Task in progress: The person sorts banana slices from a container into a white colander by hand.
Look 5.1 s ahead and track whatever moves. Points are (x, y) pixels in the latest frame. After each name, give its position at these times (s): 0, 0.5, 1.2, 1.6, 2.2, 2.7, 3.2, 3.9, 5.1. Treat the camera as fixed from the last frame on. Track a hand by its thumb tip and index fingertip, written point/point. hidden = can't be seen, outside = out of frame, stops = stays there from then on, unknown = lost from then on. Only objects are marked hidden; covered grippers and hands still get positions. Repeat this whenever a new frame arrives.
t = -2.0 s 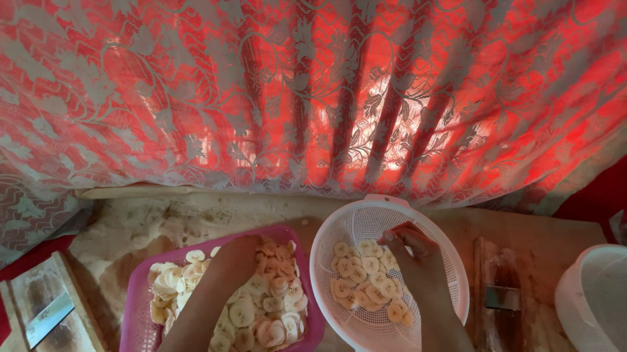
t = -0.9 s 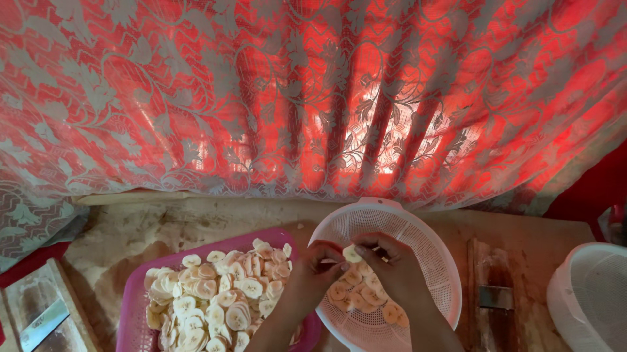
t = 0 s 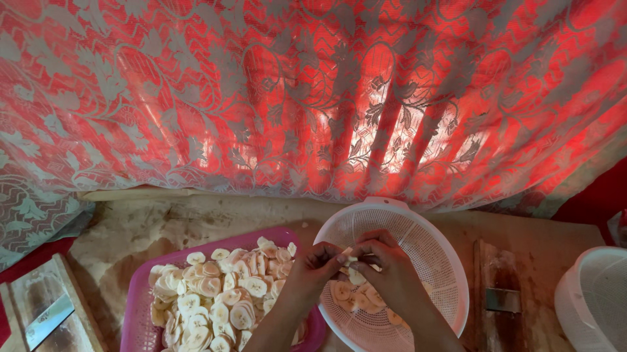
stack of banana slices: hidden hidden hidden hidden (278, 230) (331, 233) (336, 241) (344, 247) (351, 247)
left hand: (343, 256)/(347, 258) (329, 248)/(333, 250) (247, 259)/(269, 251) (252, 264)/(254, 257) (281, 234)/(288, 225) (337, 247)/(340, 229) (340, 246)/(343, 233) (350, 255)/(355, 240) (345, 263)/(354, 234)
right hand: (353, 265)/(355, 255) (366, 261)/(368, 254) (391, 236)/(388, 230) (386, 240)/(381, 233) (367, 245)/(363, 239) (343, 271)/(342, 243) (376, 244)/(369, 229) (381, 242)/(381, 231) (397, 237)/(392, 220)

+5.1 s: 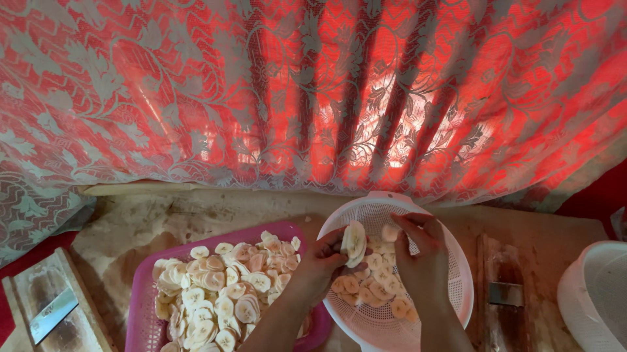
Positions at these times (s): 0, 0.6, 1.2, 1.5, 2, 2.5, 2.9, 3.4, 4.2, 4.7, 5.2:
stack of banana slices: (354, 242) (356, 242) (352, 237) (355, 236) (355, 238) (358, 243) (356, 239) (358, 241) (344, 251) (345, 248) (364, 254)
left hand: (347, 258)/(356, 229) (349, 243)/(356, 231) (344, 246)/(346, 230) (344, 247)/(348, 232) (348, 251)/(345, 229) (351, 252)/(349, 233) (347, 247)/(347, 228) (350, 253)/(350, 230) (351, 257)/(349, 231) (352, 256)/(352, 240) (358, 254)/(362, 239)
right hand: (401, 232)/(395, 215) (372, 248)/(365, 234) (350, 268)/(347, 240) (386, 237)/(383, 220) (356, 263)/(351, 239) (384, 239)/(380, 221) (371, 257)/(362, 237) (368, 253)/(361, 237) (356, 259)/(351, 244) (355, 263)/(355, 248) (377, 245)/(371, 234)

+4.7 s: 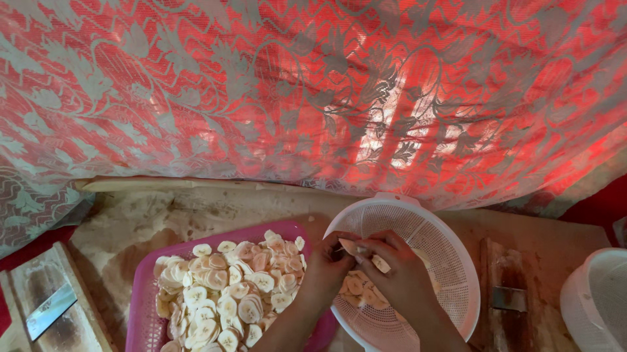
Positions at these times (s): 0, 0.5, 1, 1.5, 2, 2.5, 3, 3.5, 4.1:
stack of banana slices: (350, 246) (369, 253) hidden hidden hidden hidden hidden hidden hidden
stack of banana slices: hidden hidden hidden hidden (290, 253) (342, 251) stops
left hand: (357, 255)/(357, 239) (363, 253)/(367, 238) (295, 286)/(305, 273) (250, 310)/(262, 296) (292, 250)/(298, 240) (334, 258)/(347, 231) (334, 256)/(348, 233) (342, 258)/(347, 236) (332, 246)/(345, 235)
right hand: (360, 262)/(360, 247) (383, 244)/(377, 234) (400, 228)/(397, 223) (399, 234)/(394, 224) (371, 245)/(367, 234) (353, 266)/(344, 250) (379, 244)/(372, 233) (352, 267)/(347, 249) (387, 241)/(379, 228)

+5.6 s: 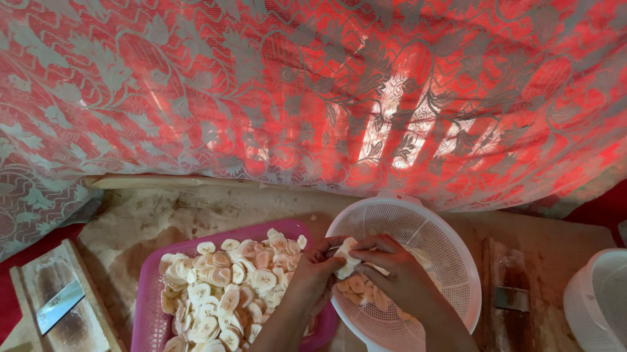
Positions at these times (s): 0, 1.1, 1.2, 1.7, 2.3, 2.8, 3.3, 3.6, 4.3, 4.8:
stack of banana slices: (346, 257) (350, 258) (350, 257) (345, 260) (345, 253) (348, 253) (352, 247) (351, 242) (353, 240) (344, 235)
left hand: (342, 257)/(347, 238) (343, 257)/(350, 243) (344, 260)/(349, 240) (347, 257)/(351, 241) (340, 267)/(343, 232) (337, 263)/(345, 230) (342, 260)/(343, 231) (344, 260)/(341, 225) (348, 258)/(336, 222) (332, 247)/(329, 221)
right hand: (359, 273)/(351, 254) (387, 240)/(383, 223) (402, 235)/(397, 218) (361, 266)/(351, 250) (354, 278)/(347, 260) (395, 233)/(388, 217) (380, 233)/(378, 222) (346, 268)/(345, 245) (357, 254)/(358, 236) (381, 244)/(374, 233)

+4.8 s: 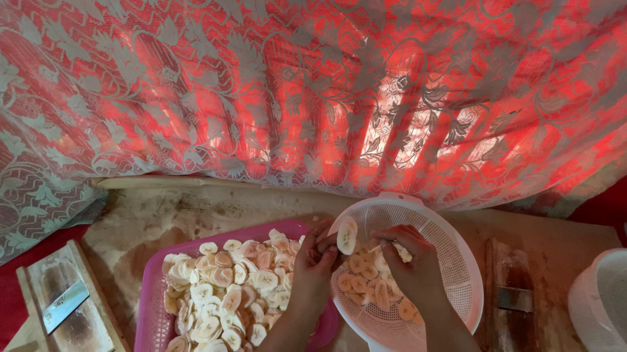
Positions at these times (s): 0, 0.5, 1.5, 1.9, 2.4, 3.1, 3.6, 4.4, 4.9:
stack of banana slices: (347, 236) (352, 234) (355, 245) (369, 253) hidden hidden hidden hidden hidden
clump of banana slices: hidden hidden hidden hidden hidden (261, 245) (348, 256) (345, 241) (343, 240)
left hand: (335, 247)/(332, 222) (344, 250)/(338, 223) (346, 250)/(348, 236) (353, 254)/(354, 248) (253, 278)/(263, 249) (263, 242)/(265, 241) (345, 252)/(352, 249) (340, 252)/(342, 232) (345, 253)/(345, 237)
right hand: (383, 245)/(376, 233) (361, 259)/(354, 248) (401, 241)/(393, 239) (368, 257)/(368, 232) (389, 240)/(384, 242) (364, 254)/(361, 245) (359, 260)/(354, 239) (355, 268)/(350, 250) (350, 268)/(347, 246)

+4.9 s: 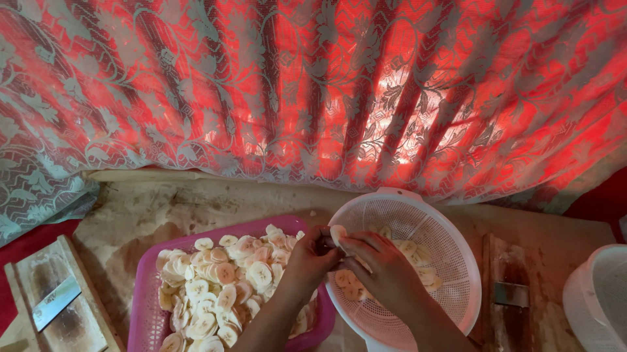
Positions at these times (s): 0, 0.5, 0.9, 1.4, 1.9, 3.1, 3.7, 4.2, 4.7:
clump of banana slices: (339, 237) (348, 248) (355, 252) hidden hidden hidden hidden hidden hidden
clump of banana slices: hidden hidden hidden hidden hidden hidden hidden (338, 239) (348, 227)
left hand: (340, 249)/(341, 234) (343, 249)/(345, 240) (344, 250)/(350, 242) (266, 266)/(278, 245) (279, 250)/(276, 246) (371, 297)/(370, 294) (252, 267)/(266, 255) (324, 238)/(334, 224) (331, 229)/(346, 221)
right hand: (346, 264)/(343, 242) (386, 236)/(381, 221) (361, 255)/(356, 232) (400, 224)/(395, 210) (382, 239)/(382, 223) (417, 236)/(404, 236) (419, 237)/(414, 220) (353, 255)/(352, 231) (364, 262)/(361, 250)

